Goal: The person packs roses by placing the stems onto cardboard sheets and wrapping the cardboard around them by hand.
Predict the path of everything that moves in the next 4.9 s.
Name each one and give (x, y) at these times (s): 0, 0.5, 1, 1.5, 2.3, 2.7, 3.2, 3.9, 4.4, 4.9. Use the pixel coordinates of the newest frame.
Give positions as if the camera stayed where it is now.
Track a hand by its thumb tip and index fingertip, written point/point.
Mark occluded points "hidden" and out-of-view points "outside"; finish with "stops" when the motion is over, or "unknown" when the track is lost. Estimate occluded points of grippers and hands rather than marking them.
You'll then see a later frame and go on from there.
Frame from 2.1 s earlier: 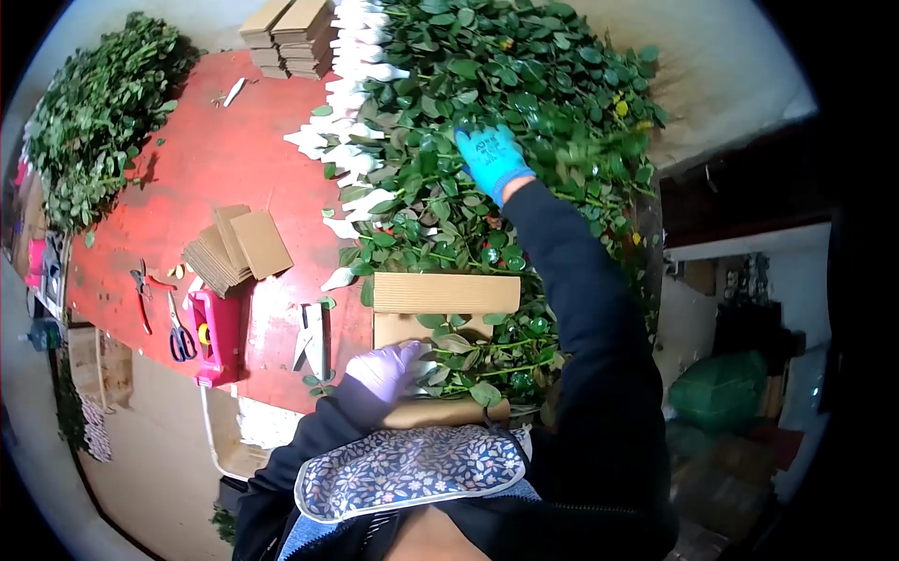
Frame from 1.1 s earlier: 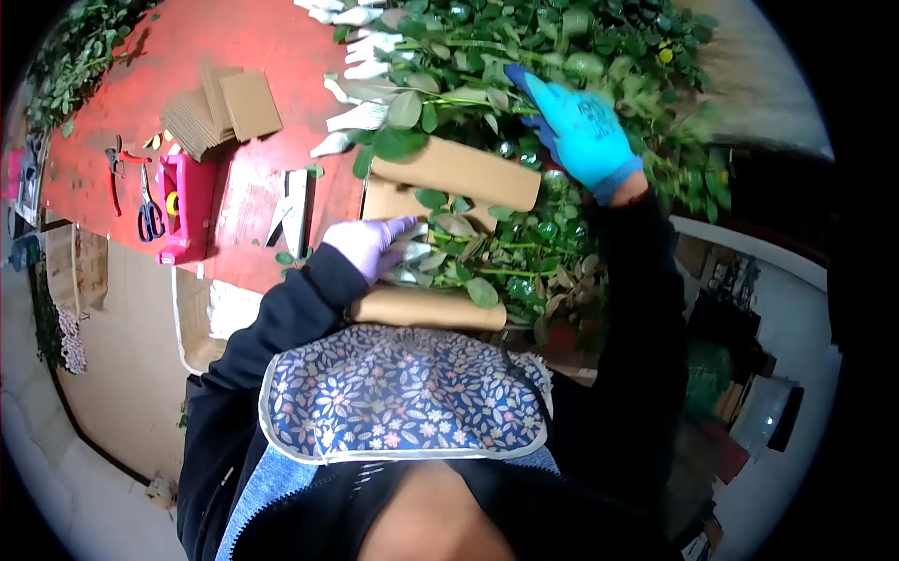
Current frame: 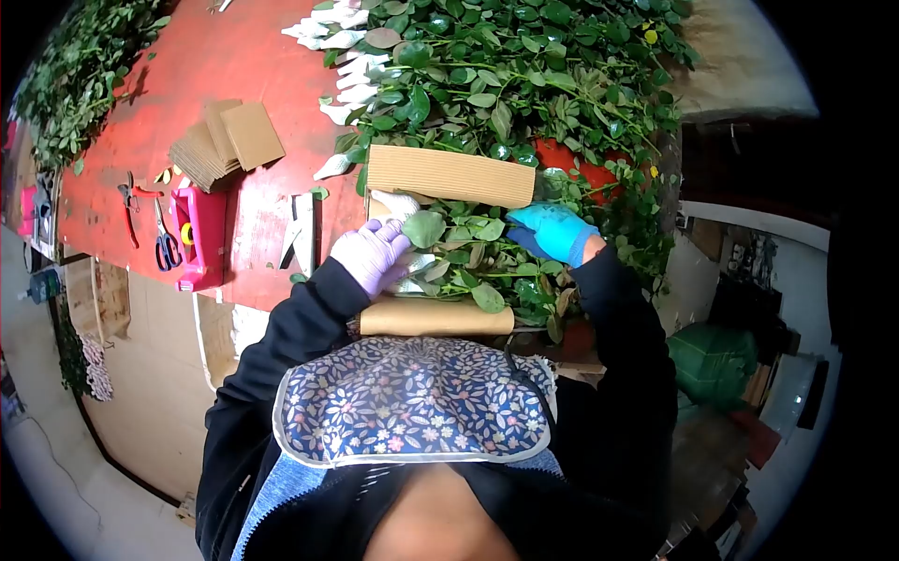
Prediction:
pale pink rose with leafy stem: hidden hidden hidden hidden (464, 254) (464, 254) (471, 241) (484, 242) stops
cream pink rose with leafy stem: hidden hidden hidden hidden (462, 272) (462, 272) (462, 272) (476, 265) (489, 269) (489, 269)
white mesh bud sleeve: (396, 203) (402, 204) (409, 221) (394, 237) hidden hidden hidden hidden hidden hidden
white mesh bud sleeve: (397, 221) (397, 221) hidden hidden (353, 241) hidden hidden hidden hidden hidden
white mesh bud sleeve: hidden hidden hidden hidden (407, 262) (405, 243) (345, 234) hidden hidden hidden
white mesh bud sleeve: (416, 262) (416, 262) (416, 262) (416, 262) (416, 262) (416, 262) (416, 262) (404, 265) (361, 273) hidden
left hand: (400, 269)/(402, 245) (397, 275)/(404, 243) (390, 250)/(382, 238) (364, 239)/(378, 230) (326, 232)/(330, 237) (380, 243)/(373, 234) (321, 235)/(318, 241) (380, 264)/(375, 272) (354, 286)/(339, 277) (367, 283)/(370, 274)
right hand: (516, 237)/(512, 217) (439, 224)/(440, 209) (448, 232)/(445, 223) (448, 237)/(442, 215) (454, 234)/(452, 217) (442, 244)/(440, 220) (442, 242)/(439, 228) (436, 262)/(441, 250) (454, 268)/(438, 242) (433, 296)/(450, 291)

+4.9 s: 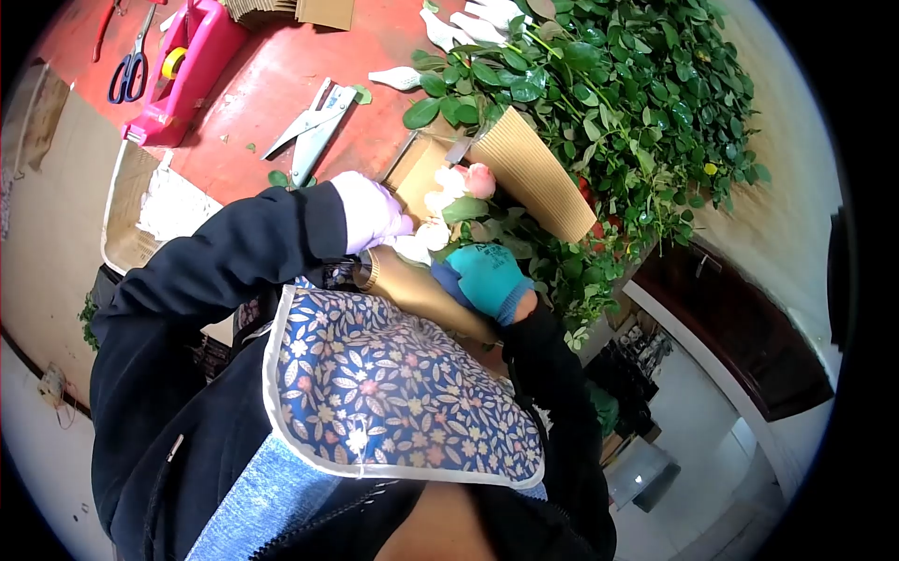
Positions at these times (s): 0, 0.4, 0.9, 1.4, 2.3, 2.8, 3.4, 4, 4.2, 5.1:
pale pink rose with leafy stem: (471, 280) (473, 282) (472, 287) (463, 278) (486, 292) (478, 288) (484, 293) (586, 335) (611, 407) hidden
white mesh bud sleeve: (410, 248) (412, 246) (403, 247) (160, 256) hidden hidden hidden hidden hidden hidden
left hand: (386, 230)/(393, 222) (395, 240)/(387, 227) (375, 243)/(368, 237) (156, 295)/(149, 261) (393, 240)/(433, 254) (412, 230)/(428, 231) (417, 254)/(456, 254) (410, 247)/(435, 240) (404, 244)/(432, 237) (408, 205)/(433, 171)
right hand: (439, 272)/(454, 273) (444, 268)/(457, 274) (443, 270)/(455, 273) (447, 274)/(450, 274) (461, 280)/(456, 269) (459, 283)/(457, 273) (466, 286)/(463, 267) (608, 348)/(625, 329) (647, 414)/(650, 398) (477, 244)/(484, 231)

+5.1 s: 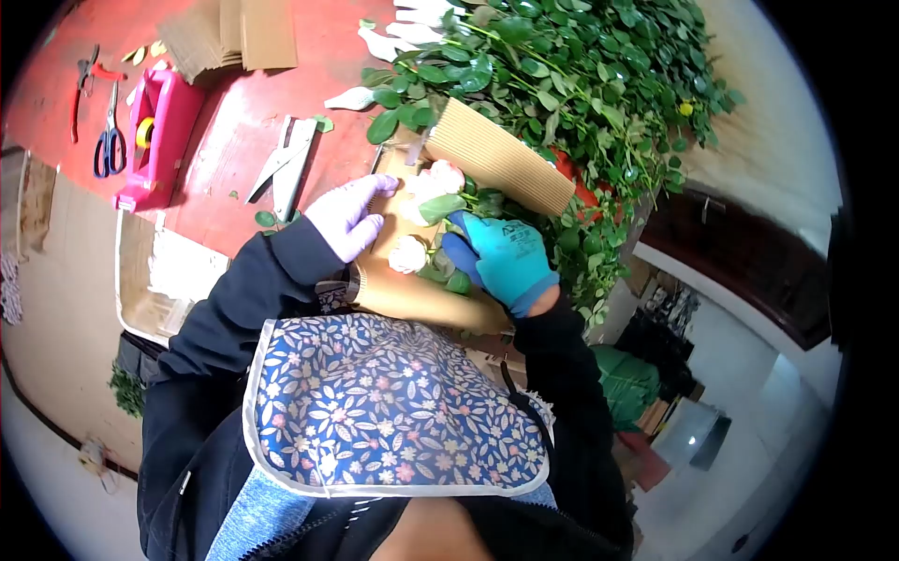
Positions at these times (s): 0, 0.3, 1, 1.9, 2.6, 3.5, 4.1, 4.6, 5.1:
pink rose with leafy stem: (513, 213) (513, 213) (513, 213) (513, 213) (513, 213) (513, 213) (513, 213) (513, 213) (502, 236)
pale pink rose with leafy stem: (475, 234) (469, 237) (477, 240) (513, 254) (518, 435) hidden hidden hidden hidden
cream pink rose with leafy stem: (466, 278) (466, 278) (466, 278) (466, 278) (466, 278) (461, 274) (449, 272) (473, 275) (489, 278)
left hand: (375, 218)/(393, 181) (372, 231)/(394, 185) (404, 256)/(430, 216) (407, 260)/(421, 242) (401, 254)/(404, 237) (381, 229)/(403, 211) (372, 219)/(398, 209) (401, 264)/(406, 259) (399, 269)/(410, 264)
right hand: (451, 241)/(457, 227) (440, 231)/(446, 225) (446, 235)/(446, 217) (524, 271)/(533, 248) (556, 403)/(551, 397) (424, 270)/(418, 247) (410, 263)/(404, 241) (454, 238)/(453, 214) (445, 248)/(443, 233)

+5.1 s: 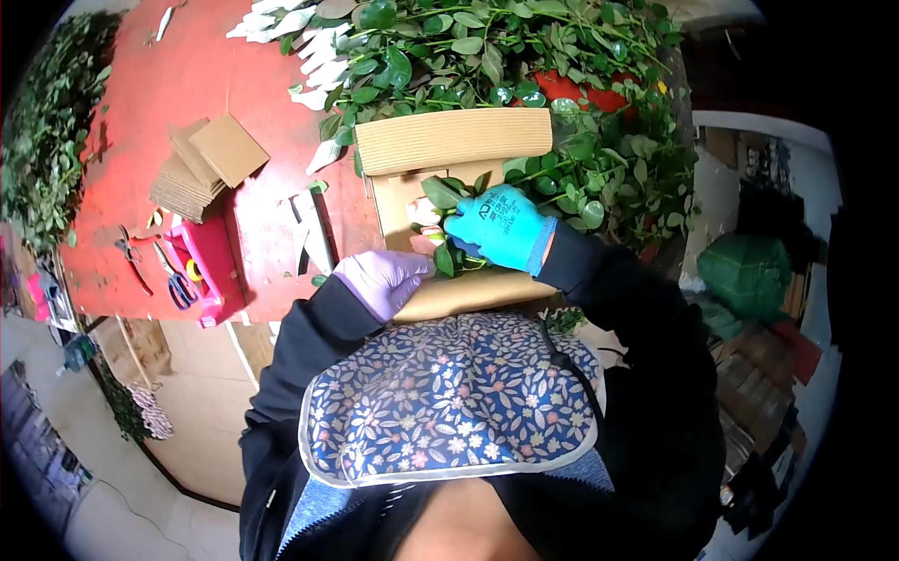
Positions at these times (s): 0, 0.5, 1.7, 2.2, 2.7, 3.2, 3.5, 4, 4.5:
pink rose with leafy stem: (513, 196) (506, 190) (496, 188) (497, 222) (511, 223) (513, 212) (513, 212) hidden hidden
long-stemmed pink rose: hidden hidden hidden hidden (478, 42) outside outside (520, 192) (526, 187)
white mesh bud sleeve: hidden hidden hidden hidden hidden (287, 14) (282, 13) (412, 206) (411, 208)
left hand: (417, 280)/(428, 270) (412, 282)/(432, 267) (418, 280)/(427, 270) (408, 274)/(426, 265) (421, 273)/(427, 247) (427, 278)/(427, 251) (425, 278)/(427, 251) (415, 275)/(419, 249) (414, 279)/(421, 237)
right hand: (464, 236)/(455, 224) (449, 239)/(436, 234) (455, 190)/(439, 171) (451, 216)/(437, 207) (452, 226)/(432, 207) (414, 18)/(414, 9) (451, 1)/outside (532, 200)/(509, 189) (530, 196)/(513, 184)

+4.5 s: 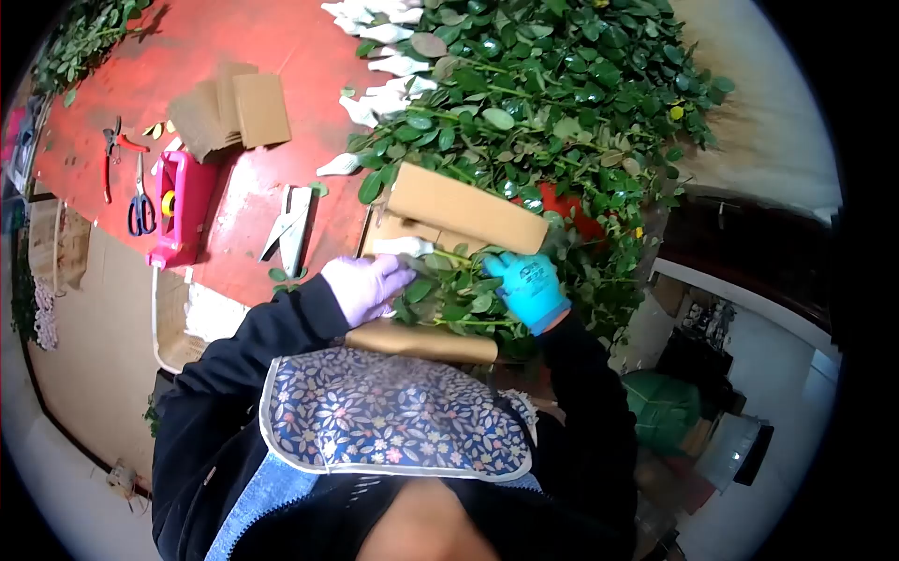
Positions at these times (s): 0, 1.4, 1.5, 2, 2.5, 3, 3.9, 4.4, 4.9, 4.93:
long-stemmed pink rose: (499, 269) (479, 251) stops
long-stemmed pink rose: hidden (533, 98) (539, 96) (502, 143) (604, 128) (605, 299) (484, 266) (489, 265) (476, 271) (477, 270)
long-stemmed pink rose: hidden (519, 121) (501, 144) (503, 156) (525, 247) (512, 232) (458, 278) stops
white mesh bud sleeve: (403, 247) (381, 230) stops
white mesh bud sleeve: hidden (473, 40) (456, 53) (408, 123) (558, 53) (509, 297) (393, 256) (323, 223) hidden hidden
white mesh bud sleeve: hidden (449, 63) (414, 138) (436, 205) (456, 277) (442, 255) hidden hidden hidden hidden
left hand: (387, 307)/(410, 275) (388, 307)/(407, 277) (387, 308)/(407, 277) (391, 305)/(409, 275) (391, 307)/(408, 279) (390, 302)/(424, 259) (367, 283)/(369, 267) (303, 235)/(309, 258) (307, 252)/(306, 234) (318, 249)/(322, 230)
right hand: (502, 278)/(493, 263) (543, 122)/(547, 109) (540, 126)/(546, 110) (508, 155)/(500, 136) (620, 157)/(618, 133) (613, 310)/(594, 274) (495, 281)/(482, 256) (504, 284)/(490, 254) (484, 295)/(481, 281) (484, 295)/(481, 281)

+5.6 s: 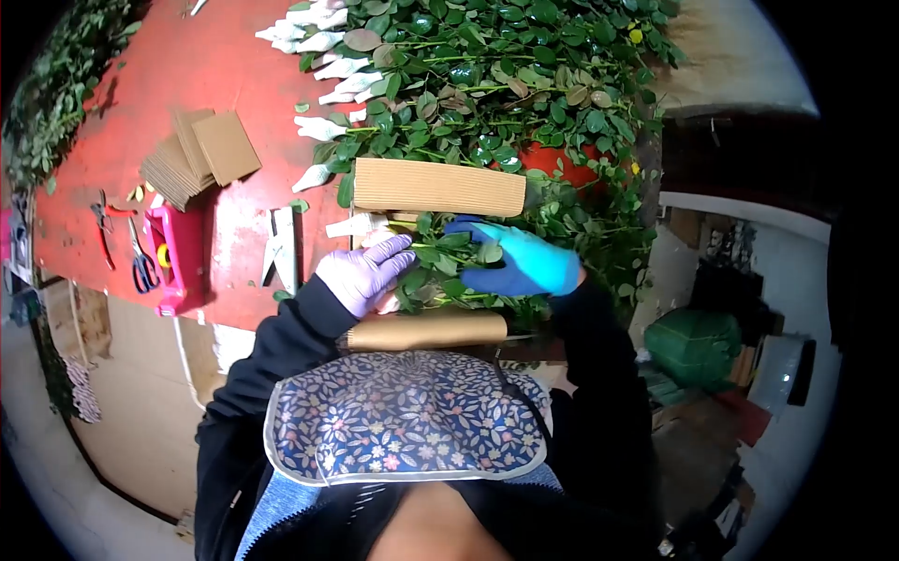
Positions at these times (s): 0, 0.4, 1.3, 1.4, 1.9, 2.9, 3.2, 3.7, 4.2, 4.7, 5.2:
long-stemmed pink rose: (464, 231) (473, 232) (492, 235) (490, 236) (492, 253) (485, 236) (471, 229) stops
long-stemmed pink rose: (471, 255) (455, 246) stops
white mesh bud sleeve: (357, 226) (369, 228) (409, 218) (405, 220) (392, 237) (271, 276) (243, 346) hidden hidden hidden hidden
left hand: (391, 281)/(413, 256) (387, 286)/(415, 257) (394, 269)/(411, 244) (392, 265)/(409, 241) (391, 261)/(376, 245) (259, 285)/(268, 298) (234, 351)/(232, 363) (342, 290)/(350, 269) (369, 283)/(381, 263) (374, 285)/(387, 269) (355, 282)/(362, 268)
right hand: (467, 272)/(455, 226) (482, 243)/(482, 235) (455, 242)/(448, 214) (452, 236)/(447, 215) (457, 245)/(455, 227) (453, 247)/(449, 212) (461, 256)/(451, 229) (418, 283)/(415, 268) (417, 283)/(404, 266) (412, 287)/(398, 265) (413, 290)/(397, 268)

